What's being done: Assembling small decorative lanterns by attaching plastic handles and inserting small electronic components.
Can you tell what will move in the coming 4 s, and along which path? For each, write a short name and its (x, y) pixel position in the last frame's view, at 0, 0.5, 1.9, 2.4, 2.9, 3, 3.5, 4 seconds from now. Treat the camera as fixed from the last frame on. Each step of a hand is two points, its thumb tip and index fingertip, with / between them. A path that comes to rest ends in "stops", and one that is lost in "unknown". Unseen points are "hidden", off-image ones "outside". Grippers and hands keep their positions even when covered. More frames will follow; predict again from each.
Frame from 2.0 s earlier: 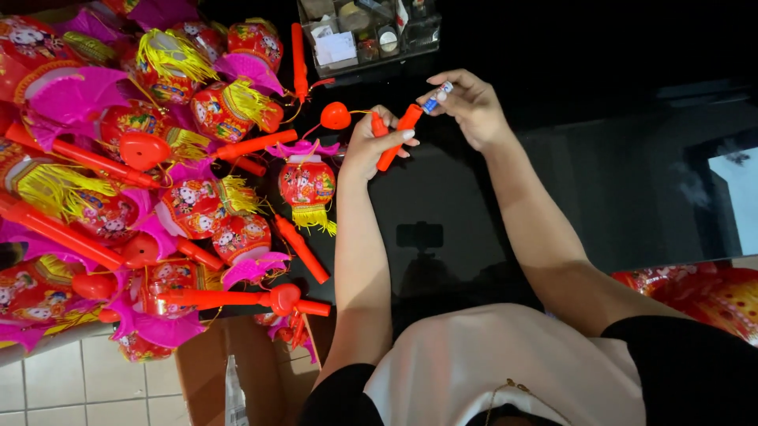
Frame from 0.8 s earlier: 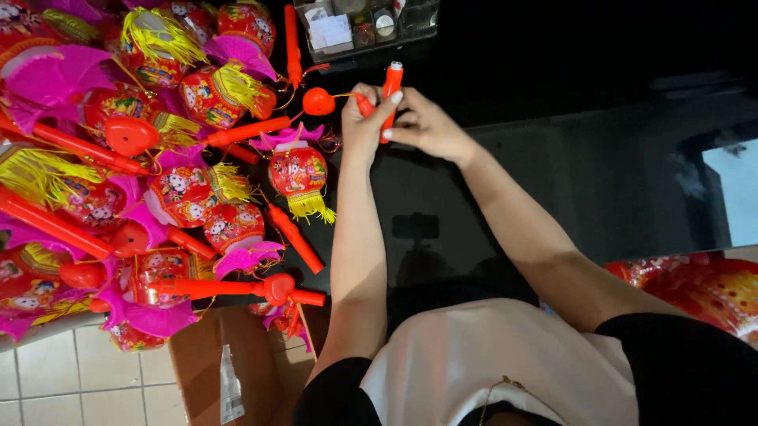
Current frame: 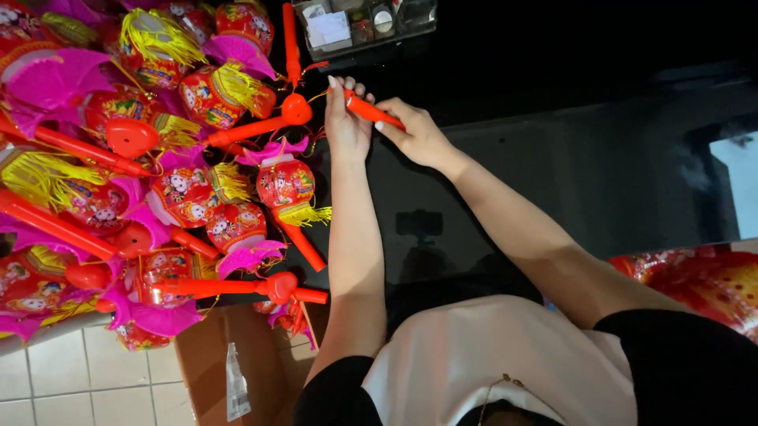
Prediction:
red lantern with pink top and yellow tassel: (285, 185) (285, 180) (289, 171) stops
red plastic handle tube: (375, 114) (381, 107) (392, 99) (388, 106) (388, 105) (390, 105) (395, 110) (399, 117)
left hand: (330, 81)/(340, 87) (342, 79)/(349, 67) (368, 88)/(360, 66) (368, 94)/(361, 65) (368, 88)/(366, 68) (367, 88)/(366, 69) (372, 91)/(369, 75) (375, 94)/(369, 76)
right hand: (379, 124)/(374, 112) (384, 118)/(380, 103) (393, 104)/(388, 91) (392, 102)/(385, 107) (392, 103)/(392, 112) (395, 99)/(392, 108) (392, 104)/(394, 109) (393, 102)/(386, 112)

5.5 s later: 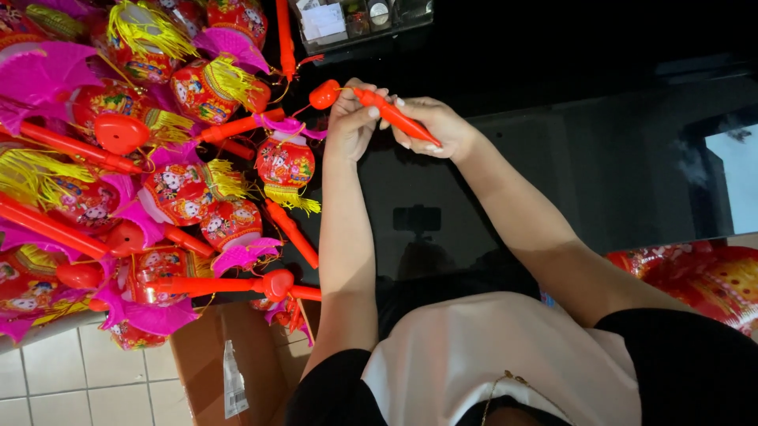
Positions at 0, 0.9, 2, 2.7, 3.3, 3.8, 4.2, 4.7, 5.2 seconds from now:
red lantern with pink top and yellow tassel: (285, 162) (284, 163) (279, 150) (314, 136) (377, 137) (384, 161) (380, 160) (368, 161) (382, 165)
red plastic handle tube: (406, 122) (406, 128) (410, 150) (428, 126) (435, 131) (422, 139) (422, 142) (428, 135) (417, 153)
left hand: (381, 110)/(372, 87) (382, 107)/(370, 93) (397, 146)/(394, 119) (422, 169)/(419, 120) (383, 163)/(361, 111) (371, 157)/(384, 162) (364, 147)/(377, 164) (351, 156)/(368, 147) (393, 184)/(372, 149)
right hand: (399, 98)/(385, 118) (396, 116)/(388, 115) (410, 136)/(394, 139) (427, 116)/(416, 117) (443, 121)/(420, 116) (431, 120)/(412, 124) (431, 122)/(414, 129) (433, 115)/(417, 121) (413, 137)/(406, 134)

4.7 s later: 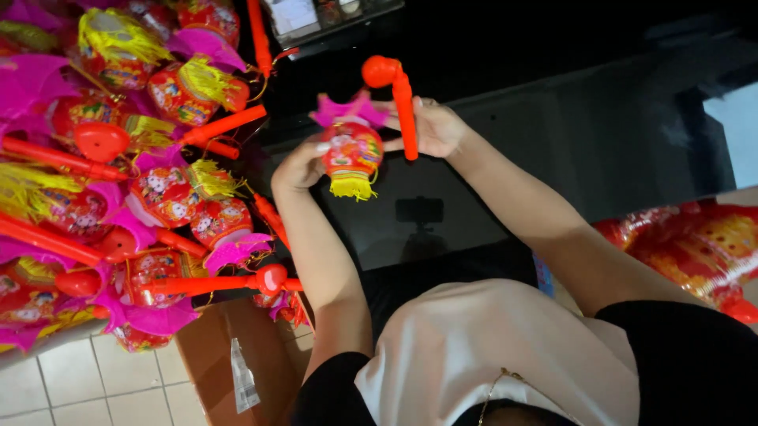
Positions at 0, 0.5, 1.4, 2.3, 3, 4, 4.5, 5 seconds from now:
red lantern with pink top and yellow tassel: (351, 150) (365, 154) (387, 229) (329, 169) (311, 171) (281, 196) stops
red plastic handle tube: (406, 120) (397, 138) (422, 191) (423, 137) (419, 127) (401, 128) (405, 119) (408, 120)
left hand: (334, 148)/(351, 137) (376, 171)/(353, 139) (385, 234)/(407, 270) (335, 183)/(294, 171) (399, 115)/(390, 94) (361, 110)/(360, 102) (367, 112)/(364, 104) (373, 116)/(383, 99)
right hand: (410, 99)/(394, 107) (391, 123)/(384, 120) (428, 219)/(427, 224) (416, 109)/(389, 126) (413, 128)/(400, 103) (411, 135)/(409, 131) (416, 125)/(420, 119) (414, 123)/(411, 114)

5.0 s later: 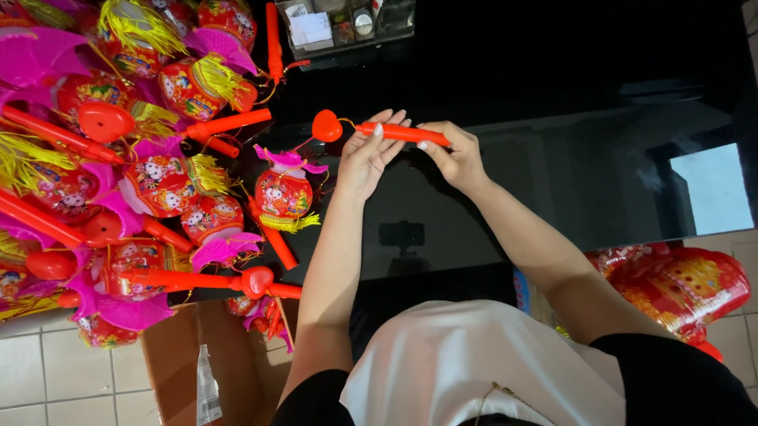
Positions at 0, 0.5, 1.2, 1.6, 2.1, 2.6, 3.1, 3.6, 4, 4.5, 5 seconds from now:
red lantern with pink top and yellow tassel: (283, 193) (283, 193) (283, 193) (283, 193) (283, 193) (283, 193) (283, 193) (283, 193) (279, 198) (286, 184) (287, 177)
red plastic handle tube: (415, 135) (407, 138) (408, 134) (406, 137) (403, 137) (408, 127) (405, 140) (394, 152) (395, 163) (396, 141) (403, 128)
blue and white batteries: hidden hidden hidden hidden hidden hidden hidden hidden (367, 139) (385, 134) (384, 173)
left hand: (381, 127)/(392, 112) (369, 118)/(384, 113) (369, 117)/(382, 113) (368, 116)/(382, 115) (365, 118)/(377, 113) (367, 120)/(372, 105) (357, 114)/(367, 127) (358, 119)/(369, 115) (351, 118)/(365, 111) (378, 116)/(395, 117) (392, 117)/(411, 129)
right hand: (420, 138)/(418, 129) (416, 144)/(426, 154) (420, 142)/(423, 140) (419, 144)/(420, 153) (420, 144)/(422, 151) (430, 133)/(426, 144) (420, 153)/(425, 141) (408, 170)/(408, 161) (407, 181)/(406, 173) (409, 125)/(409, 122) (420, 94)/(420, 92)

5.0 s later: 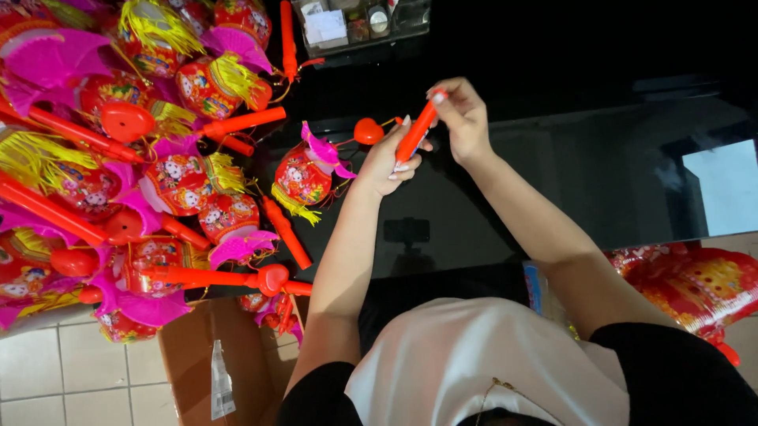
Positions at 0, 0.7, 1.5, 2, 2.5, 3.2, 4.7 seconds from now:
red lantern with pink top and yellow tassel: (304, 176) (286, 195) stops
red plastic handle tube: (419, 127) (426, 158) (417, 158) (419, 154) (424, 147) (422, 126) (440, 111)
blue and white batteries: (399, 172) (381, 138) (390, 133) (393, 128) (403, 124) (401, 98) (399, 79)
left hand: (408, 116)/(426, 128) (362, 113)/(377, 109) (370, 117)/(381, 109) (368, 114)/(383, 112) (380, 113)/(389, 111) (370, 119)/(374, 120) (388, 113)/(394, 116)
right hand: (437, 93)/(436, 91) (393, 162)/(399, 124) (398, 152)/(402, 115) (399, 144)/(395, 118) (400, 138)/(407, 120) (397, 102)/(408, 103) (449, 95)/(451, 96)

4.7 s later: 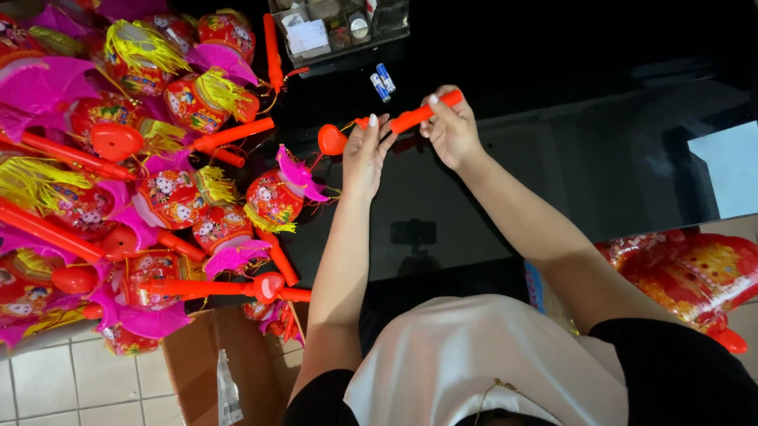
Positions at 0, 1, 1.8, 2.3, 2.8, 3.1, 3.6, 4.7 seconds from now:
red plastic handle tube: (425, 112) (394, 137) (392, 139) (393, 142) (395, 137) (398, 135) (394, 136) (396, 142)
left hand: (373, 117)/(380, 120) (355, 118)/(369, 114) (353, 117)/(367, 117) (359, 120)/(369, 115) stops
right hand: (432, 96)/(435, 97) (396, 144)/(394, 145) (392, 146)/(393, 151) (393, 148)/(393, 142) (398, 142)/(397, 137) (400, 139)/(401, 132) (395, 143)/(395, 136) (392, 148)/(399, 140)

